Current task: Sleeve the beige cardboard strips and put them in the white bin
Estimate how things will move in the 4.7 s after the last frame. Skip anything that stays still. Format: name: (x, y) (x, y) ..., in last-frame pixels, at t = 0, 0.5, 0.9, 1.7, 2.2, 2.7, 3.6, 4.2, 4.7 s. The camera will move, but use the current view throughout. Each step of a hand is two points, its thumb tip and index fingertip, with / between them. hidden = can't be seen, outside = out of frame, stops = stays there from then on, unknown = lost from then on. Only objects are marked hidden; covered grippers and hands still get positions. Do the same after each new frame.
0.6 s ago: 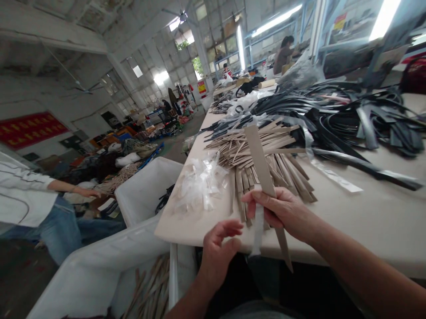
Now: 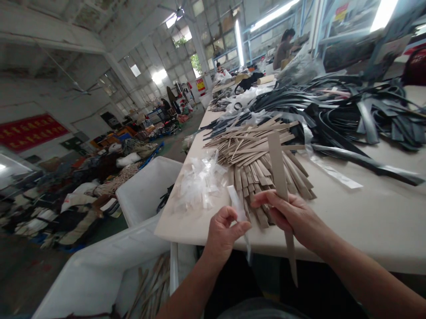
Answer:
beige cardboard strip: (284, 202) (272, 247) (267, 232) (264, 193) (259, 197) (301, 244) (286, 238) (275, 238) (258, 208)
clear plastic sleeve: (241, 217) (270, 259) (270, 265) (258, 198) (253, 203) (234, 197) (233, 194) (234, 196) (247, 193)
left hand: (250, 224)/(237, 223) (263, 248)/(262, 258) (259, 253)/(263, 261) (266, 260)/(252, 232) (281, 248)/(284, 252) (241, 196)/(243, 200) (243, 199)/(245, 203) (250, 206)/(253, 207) (268, 218)/(272, 218)
right hand: (263, 193)/(254, 204) (250, 221)/(261, 246) (252, 227)/(256, 239) (253, 202)/(260, 212) (252, 200)/(256, 210) (292, 240)/(294, 262) (280, 236)/(288, 264) (271, 239)/(279, 264) (274, 237)/(276, 257)

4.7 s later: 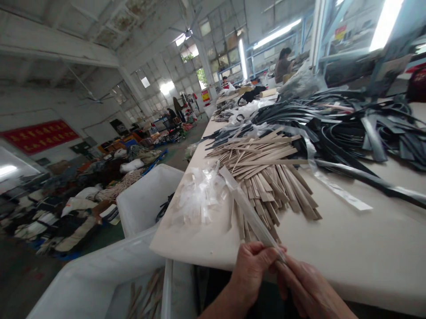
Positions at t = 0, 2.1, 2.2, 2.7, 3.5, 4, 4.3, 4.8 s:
clear plastic sleeve: hidden hidden hidden (210, 175) (233, 213) (229, 214) (234, 216) (231, 206)
left hand: (268, 240)/(274, 240) (141, 252)/(142, 250) (162, 239)/(165, 236) (224, 187)/(224, 181) (235, 232)/(237, 235) (231, 232)/(231, 234) (228, 231)/(225, 223) (232, 223)/(237, 232)
right hand: (275, 263)/(277, 286) (289, 229)/(288, 230) (287, 230)/(287, 231) (287, 231)/(285, 234) (239, 207)/(245, 224) (228, 212)/(239, 222) (233, 203)/(238, 211) (242, 197)/(248, 204)

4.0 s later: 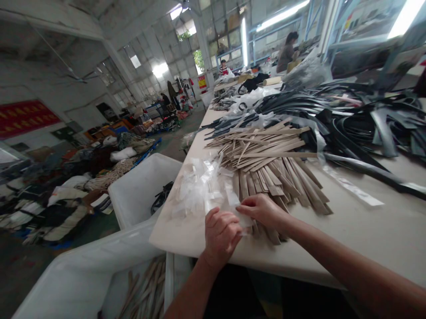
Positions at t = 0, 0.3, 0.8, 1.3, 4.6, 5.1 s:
clear plastic sleeve: (237, 209) (242, 211) (239, 200) (242, 191) hidden (177, 233)
left hand: (241, 228)/(241, 231) (239, 228)/(233, 219) (242, 220)/(246, 228) (236, 222)/(232, 222) unknown
right hand: (236, 207)/(247, 217) (242, 197)/(246, 206) (249, 191)/(256, 198) (266, 157)/(267, 153) unknown

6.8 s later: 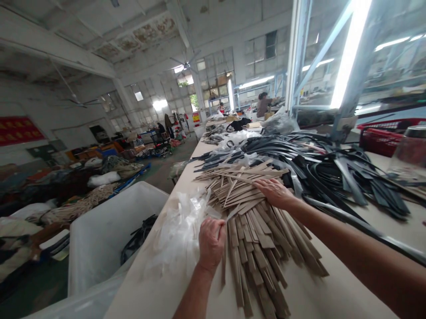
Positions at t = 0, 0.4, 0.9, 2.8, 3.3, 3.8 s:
bunch of beige cardboard strips: (252, 192) (260, 189) (423, 112) hidden hidden outside
clear plastic sleeve: (221, 215) (230, 216) (230, 218) outside (240, 220) (297, 311)
left hand: (222, 226)/(226, 225) (222, 224)/(225, 223) (224, 225)/(225, 224) outside (236, 221)/(236, 215) (269, 283)/(280, 287)
right hand: (257, 194)/(253, 187) (260, 191)/(261, 187) (328, 163)/(321, 164) unknown

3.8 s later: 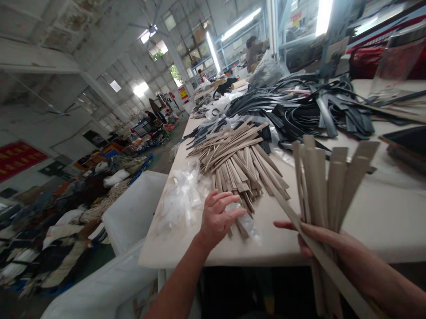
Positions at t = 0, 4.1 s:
bunch of beige cardboard strips: (328, 217) (273, 242)
clear plastic sleeve: (241, 217) (234, 233)
beige cardboard strip: (318, 253) (243, 238)
left hand: (236, 210)/(244, 212) (237, 233)/(244, 233)
right hand: (298, 222)/(280, 226) (265, 265)/(266, 265)

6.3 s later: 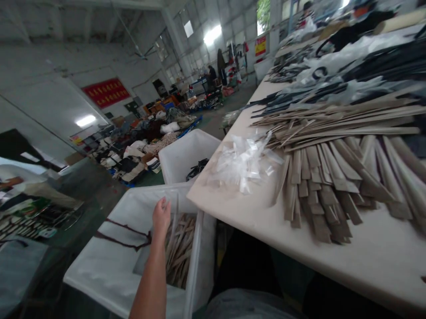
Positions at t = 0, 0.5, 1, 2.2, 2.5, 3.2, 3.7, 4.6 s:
clear plastic sleeve: hidden (236, 172) (248, 142) (423, 228) (418, 236) (346, 200) (332, 203) (313, 214)
left hand: (169, 198)/(169, 197) (243, 190)/(246, 186) (254, 141)/(248, 143) unknown

